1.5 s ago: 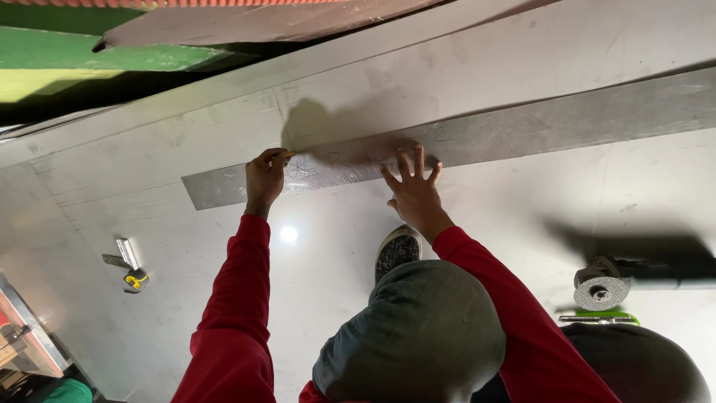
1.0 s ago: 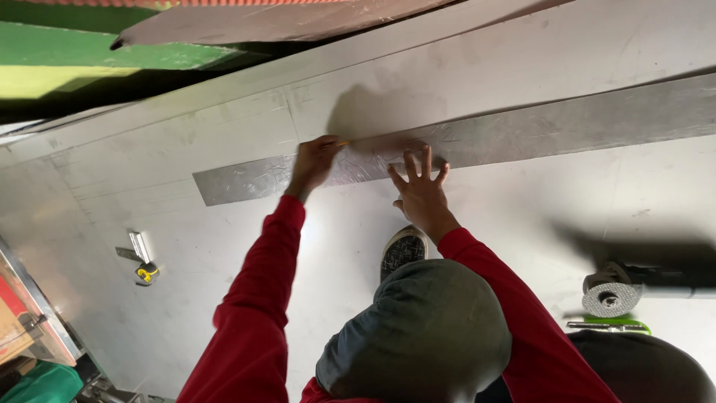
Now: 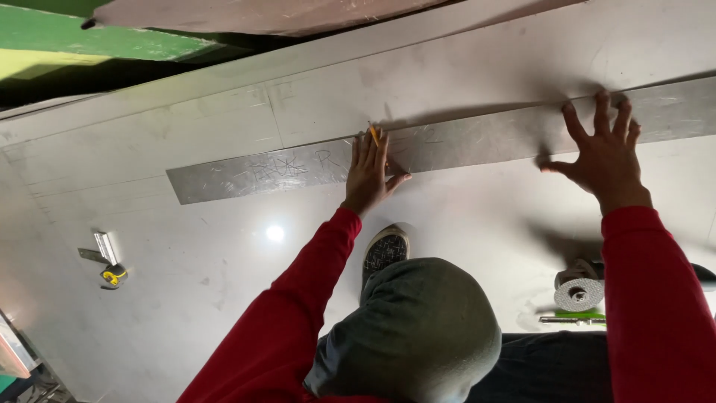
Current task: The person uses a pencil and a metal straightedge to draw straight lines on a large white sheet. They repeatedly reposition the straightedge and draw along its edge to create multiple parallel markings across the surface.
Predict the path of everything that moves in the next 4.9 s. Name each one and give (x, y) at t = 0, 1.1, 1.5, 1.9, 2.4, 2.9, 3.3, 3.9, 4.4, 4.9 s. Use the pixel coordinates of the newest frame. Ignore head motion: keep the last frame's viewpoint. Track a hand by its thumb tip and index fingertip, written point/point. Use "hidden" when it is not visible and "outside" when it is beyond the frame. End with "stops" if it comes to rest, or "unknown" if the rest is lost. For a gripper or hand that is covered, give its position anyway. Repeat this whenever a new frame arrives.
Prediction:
long metal straightedge: (464, 142) (478, 123) (475, 122) (475, 118) (463, 121) (458, 124) (456, 126) (456, 125) (458, 125) (462, 124)
yellow pencil: (375, 135) (384, 117) (384, 116) (383, 115) (347, 120) (349, 127) stops
left hand: (411, 175)/(385, 133) (418, 155)/(398, 117) (417, 154)/(397, 115) (416, 154)/(396, 114) (397, 164)/(359, 115) (394, 162)/(357, 121) (395, 163)/(359, 125) (395, 159)/(360, 122) (395, 158)/(361, 123) (395, 159)/(368, 121)
right hand: (539, 170)/(567, 103) (552, 144)/(593, 83) (551, 142)/(592, 76) (558, 136)/(598, 70) (560, 134)/(591, 72) (557, 139)/(601, 70) stops

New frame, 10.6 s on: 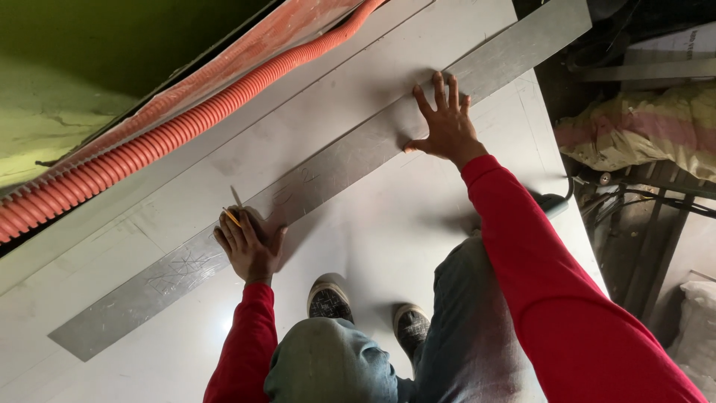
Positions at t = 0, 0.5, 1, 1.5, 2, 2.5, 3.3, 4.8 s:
long metal straightedge: (333, 168) (333, 167) (358, 154) (403, 142) (471, 89) (374, 147) (371, 164) (325, 172)
yellow pencil: (232, 217) (231, 216) (348, 132) (478, 38) (451, 61) (424, 84) (463, 68) (174, 246)
left hand: (288, 226)/(239, 211) (287, 226)/(239, 210) (326, 190)/(307, 168) (484, 40)/(477, 52) (513, 26)/(513, 37) (423, 84)/(420, 88) (459, 80)/(464, 73) (222, 267)/(182, 240)
right hand: (404, 151)/(416, 87) (403, 146)/(415, 87) (396, 150)/(437, 81) (398, 154)/(440, 85) (404, 131)/(424, 90) (397, 155)/(435, 88) (398, 153)/(438, 88) (410, 142)/(412, 80)

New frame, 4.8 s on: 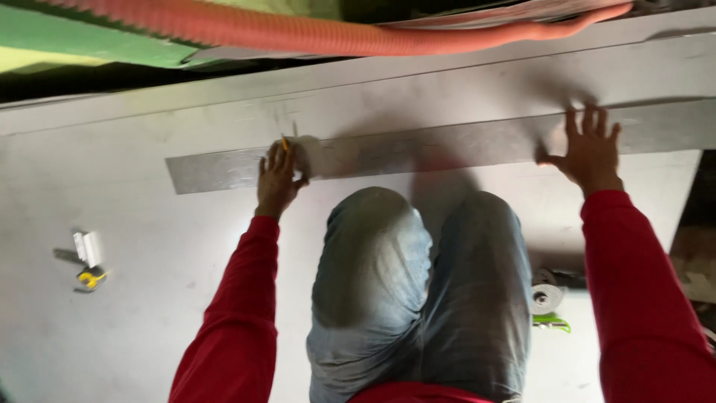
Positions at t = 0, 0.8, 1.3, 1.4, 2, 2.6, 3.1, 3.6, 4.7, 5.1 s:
long metal straightedge: (442, 147) (453, 106) (450, 103) (441, 102) (447, 100) (451, 99) (445, 101) (442, 103) stops
yellow pencil: (284, 143) (280, 109) hidden hidden hidden (316, 102) (314, 98) stops
left hand: (308, 181)/(295, 141) (304, 151)/(291, 109) (307, 141)/(299, 128) (306, 139)/(301, 136) (331, 141)/(323, 98) (332, 135)/(321, 95) (331, 133)/(322, 97) (330, 133)/(321, 91) (331, 135)/(324, 98) (332, 136)/(325, 96)
right hand: (534, 159)/(570, 103) (547, 120)/(581, 61) (548, 111)/(580, 56) (546, 113)/(578, 57) (546, 110)/(585, 53) stops

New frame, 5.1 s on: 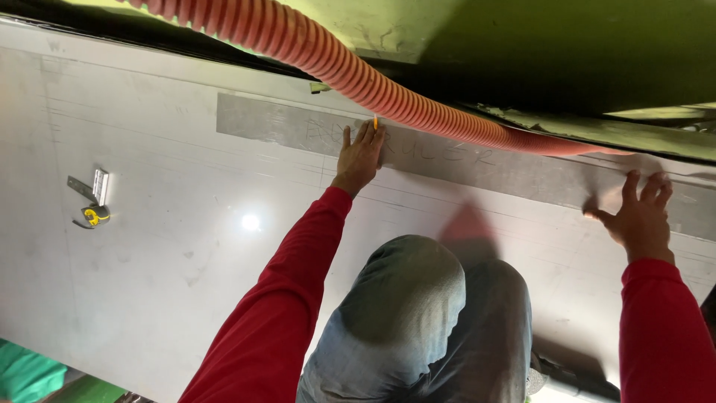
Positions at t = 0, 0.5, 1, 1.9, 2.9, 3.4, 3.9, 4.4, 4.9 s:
long metal straightedge: (487, 169) (482, 169) (508, 170) (508, 172) (492, 167) stops
left hand: (376, 163)/(383, 125) (370, 161)/(379, 137) (372, 167)/(376, 130) (368, 167)/(366, 141) (382, 155)/(385, 125) (373, 159)/(379, 124) (374, 153)/(380, 120) (376, 156)/(382, 118) (379, 153)/(389, 135)

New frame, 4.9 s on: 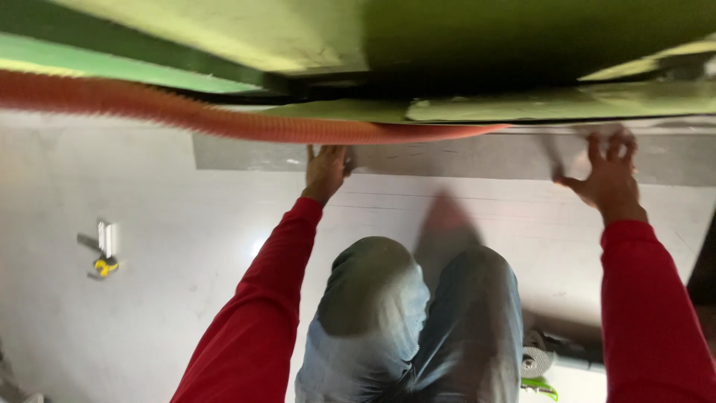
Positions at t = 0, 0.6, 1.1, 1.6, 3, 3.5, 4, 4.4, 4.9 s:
long metal straightedge: (459, 157) (479, 153) (507, 171) (546, 174) (541, 170) (525, 136) (495, 151) (460, 157) (443, 156)
yellow pencil: hidden (368, 152) (638, 153) (683, 131) (662, 133) outside (518, 170) (340, 143) (340, 136)
left hand: (347, 163)/(351, 144) (374, 182)/(377, 142) (653, 152)/(627, 160) (685, 134)/(688, 134) (664, 136)/(663, 135) outside (514, 174)/(519, 171) (345, 173)/(343, 148) (349, 186)/(343, 142)
right hand: (555, 179)/(597, 131) (550, 170)/(629, 135) (545, 170)/(639, 141) (543, 166)/(629, 143) (538, 172)/(626, 147) (570, 155)/(609, 138) (548, 170)/(610, 130) (505, 215)/(545, 199) (497, 236)/(523, 222)

